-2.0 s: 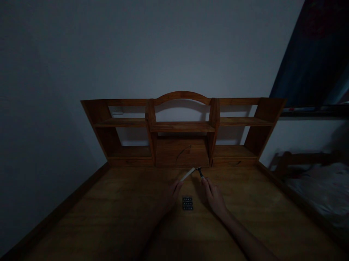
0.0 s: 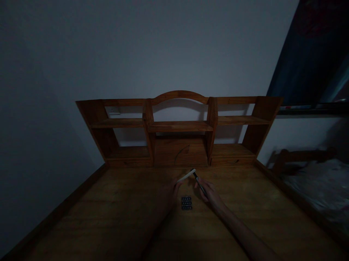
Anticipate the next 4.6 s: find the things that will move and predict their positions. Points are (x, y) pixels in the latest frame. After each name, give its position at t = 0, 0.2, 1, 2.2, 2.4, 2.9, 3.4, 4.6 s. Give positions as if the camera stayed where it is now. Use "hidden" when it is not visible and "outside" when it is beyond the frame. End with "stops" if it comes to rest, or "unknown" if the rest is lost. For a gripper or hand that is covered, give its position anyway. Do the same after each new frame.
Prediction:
small white cleaning brush: hidden (179, 172) (186, 176) (187, 177) (183, 174) (183, 174) (179, 172) (188, 176)

